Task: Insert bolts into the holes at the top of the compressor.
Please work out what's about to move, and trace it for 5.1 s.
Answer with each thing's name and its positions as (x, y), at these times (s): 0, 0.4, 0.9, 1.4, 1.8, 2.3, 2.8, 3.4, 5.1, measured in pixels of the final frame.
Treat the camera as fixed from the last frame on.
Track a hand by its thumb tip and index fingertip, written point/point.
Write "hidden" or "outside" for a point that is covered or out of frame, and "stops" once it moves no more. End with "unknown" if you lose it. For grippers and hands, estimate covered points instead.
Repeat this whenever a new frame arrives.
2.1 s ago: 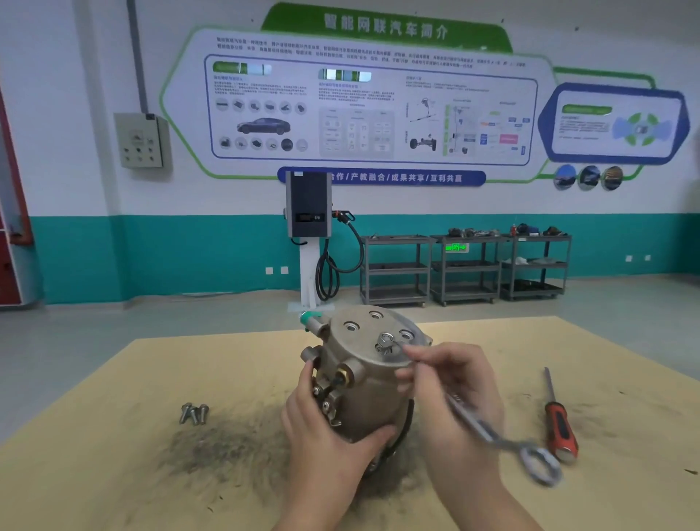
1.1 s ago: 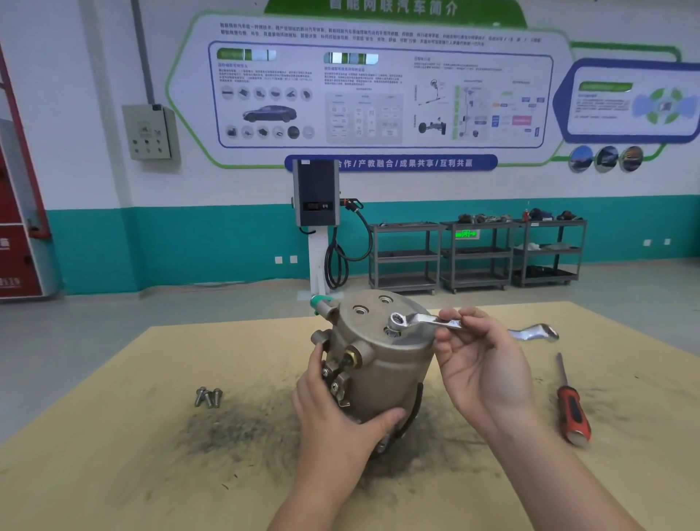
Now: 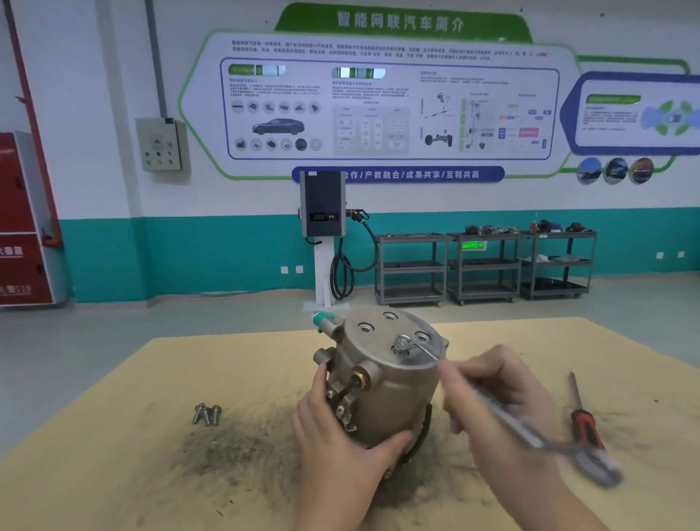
silver double-ended ring wrench: (487, 404) (486, 371) (477, 335) (450, 411) (526, 352) (476, 330) (372, 394) (494, 343) (456, 310)
gray metal compressor: (380, 386) (377, 387) (380, 385) (381, 384) (382, 385) (384, 383) (380, 388) (384, 386) (360, 360)
left hand: (413, 447)/(331, 363) (407, 448)/(331, 360) (407, 452)/(329, 359) (412, 428)/(332, 360) (407, 448)/(326, 353) (409, 445)/(330, 357) (377, 405)/(332, 362) (409, 451)/(328, 360) (412, 400)/(308, 358)
right hand: (443, 363)/(458, 380) (440, 335)/(427, 331) (464, 329)/(455, 330) (411, 388)/(411, 371) (482, 328)/(464, 341) (463, 325)/(460, 329) (355, 381)/(361, 364) (479, 332)/(467, 337) (423, 296)/(410, 301)

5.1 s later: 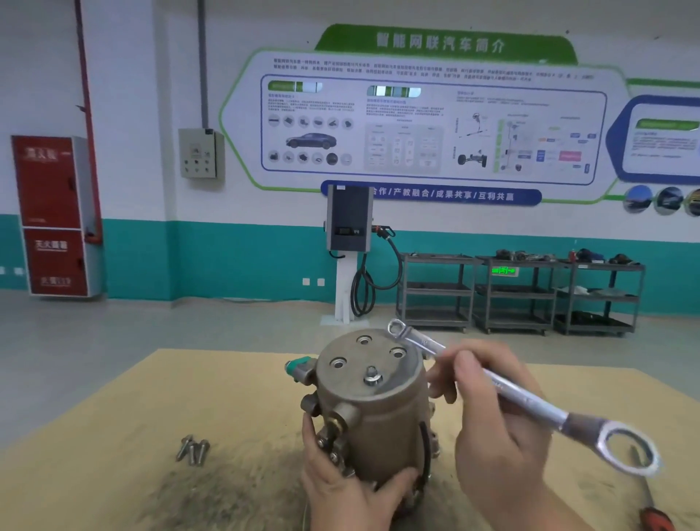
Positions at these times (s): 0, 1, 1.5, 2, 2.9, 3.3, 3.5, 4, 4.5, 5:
silver double-ended ring wrench: (503, 386) (531, 380) (476, 484) (563, 436) (535, 389) (508, 487) (393, 466) (567, 399) (551, 422) (439, 436)
gray metal compressor: (369, 416) (409, 427) (403, 425) (403, 425) (405, 424) (407, 426) (403, 427) (408, 426) stops
short silver hex bolt: (372, 376) (426, 387) (435, 394) (447, 401) (426, 386) (433, 390) (431, 390) (436, 396) (433, 386) (427, 381)
left hand: (432, 480)/(307, 405) (417, 479)/(367, 397) (414, 474)/(370, 419) (408, 479)/(369, 416) (401, 469)/(366, 416) (408, 469)/(373, 420) (403, 473)/(372, 425) (400, 470)/(372, 420) (401, 470)/(370, 418) (413, 469)/(373, 417)
right hand: (456, 359)/(438, 366) (505, 370)/(508, 381) (438, 422)/(447, 432) (487, 387)/(458, 412) (505, 336)/(500, 378) (462, 407)/(467, 446) (397, 431)/(390, 418) (532, 383)/(517, 404) (531, 363)/(507, 409) (425, 419)/(416, 399)

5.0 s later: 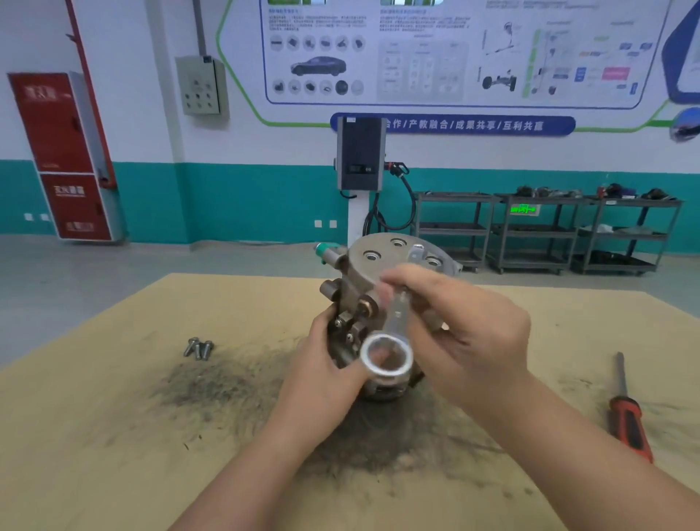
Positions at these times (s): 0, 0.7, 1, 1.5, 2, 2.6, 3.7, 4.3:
silver double-ended ring wrench: (400, 303) (503, 267) (512, 283) (491, 338) (534, 238) (497, 253) (324, 276) (470, 242)
gray metal compressor: (389, 316) (388, 316) (390, 316) (391, 317) (393, 316) (387, 316) (366, 315) (361, 313)
left hand: (388, 350)/(355, 312) (376, 348)/(347, 307) (380, 348)/(347, 306) (387, 348)/(349, 303) (384, 349)/(355, 304) (381, 347)/(345, 301) (330, 289)/(348, 275) (310, 291)/(329, 260)
right hand: (387, 288)/(381, 272) (497, 252)/(496, 267) (507, 240)/(496, 277) (446, 261)/(450, 318) (501, 226)/(469, 237) (491, 247)/(479, 247) (324, 272)/(318, 266) (446, 236)/(462, 240)

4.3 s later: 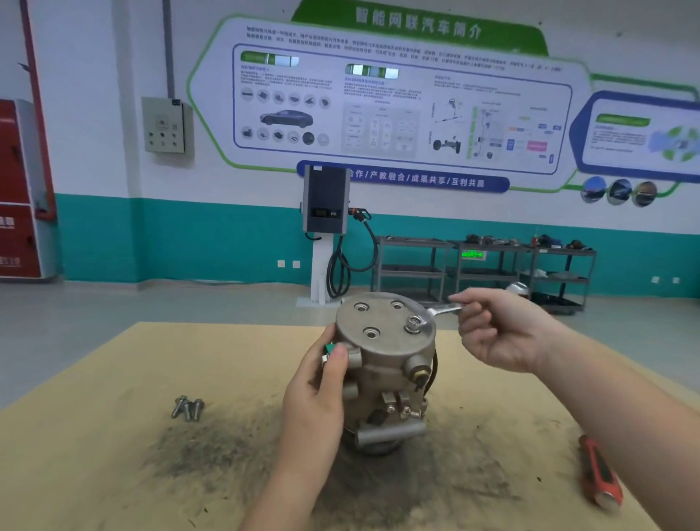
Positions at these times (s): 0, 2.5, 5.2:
silver double-ended ring wrench: (468, 304) hidden (448, 297)

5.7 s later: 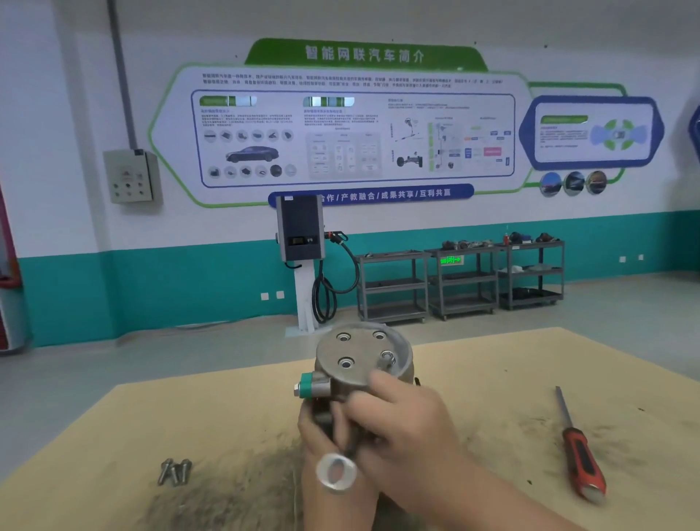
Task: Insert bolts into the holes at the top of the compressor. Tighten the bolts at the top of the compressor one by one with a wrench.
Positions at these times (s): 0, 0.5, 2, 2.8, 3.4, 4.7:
silver double-ended ring wrench: (360, 414) (362, 317) (451, 391) (452, 385) (452, 385) (430, 316)
gray metal compressor: (361, 398) (360, 399) (372, 399) (372, 397) (376, 396) (374, 386)
short silver hex bolt: (387, 358) (380, 357) (381, 325) stops
short silver hex bolt: (185, 471) (185, 471) (185, 471) (225, 409) (390, 343) (388, 355)
right hand: (336, 411)/(353, 428) (345, 301)/(344, 307) (403, 346)/(408, 362) (414, 342)/(409, 358) (411, 340)/(410, 345) (436, 283)/(430, 296)

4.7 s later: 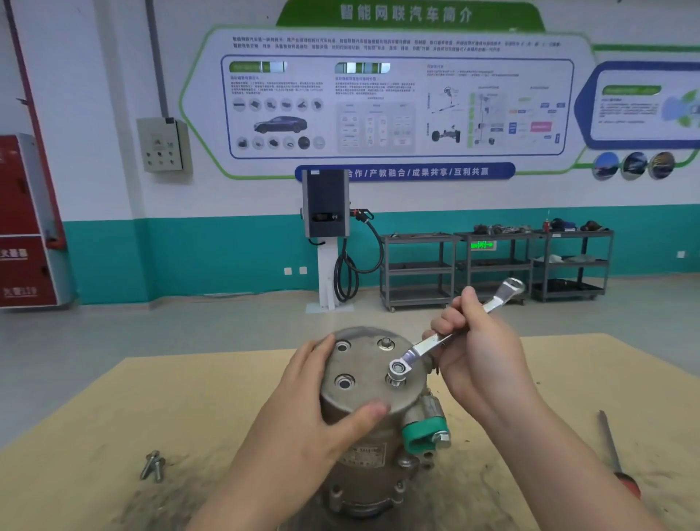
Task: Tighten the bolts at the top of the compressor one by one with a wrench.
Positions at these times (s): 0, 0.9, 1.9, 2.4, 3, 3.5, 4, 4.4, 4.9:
silver double-ended ring wrench: (454, 328) (319, 372) (388, 426) (405, 306) (383, 436) (393, 305) (507, 414) (329, 327) (476, 329)
short silver hex bolt: (396, 376) hidden (409, 360) (415, 360) (405, 358) (407, 361) (416, 362) stops
left hand: (385, 419)/(346, 323) (386, 474)/(300, 385) (381, 492)/(318, 398) (381, 488)/(302, 387) (367, 465)/(310, 411) (375, 499)/(302, 388) (382, 491)/(312, 392) (382, 485)/(303, 383) (384, 483)/(302, 378)
right hand: (465, 286)/(455, 303) (313, 377)/(310, 360) (383, 423)/(386, 437) (392, 302)/(393, 304) (386, 455)/(384, 463) (381, 297)/(379, 302) (492, 394)/(529, 449) (321, 320)/(325, 327) (471, 319)/(495, 329)

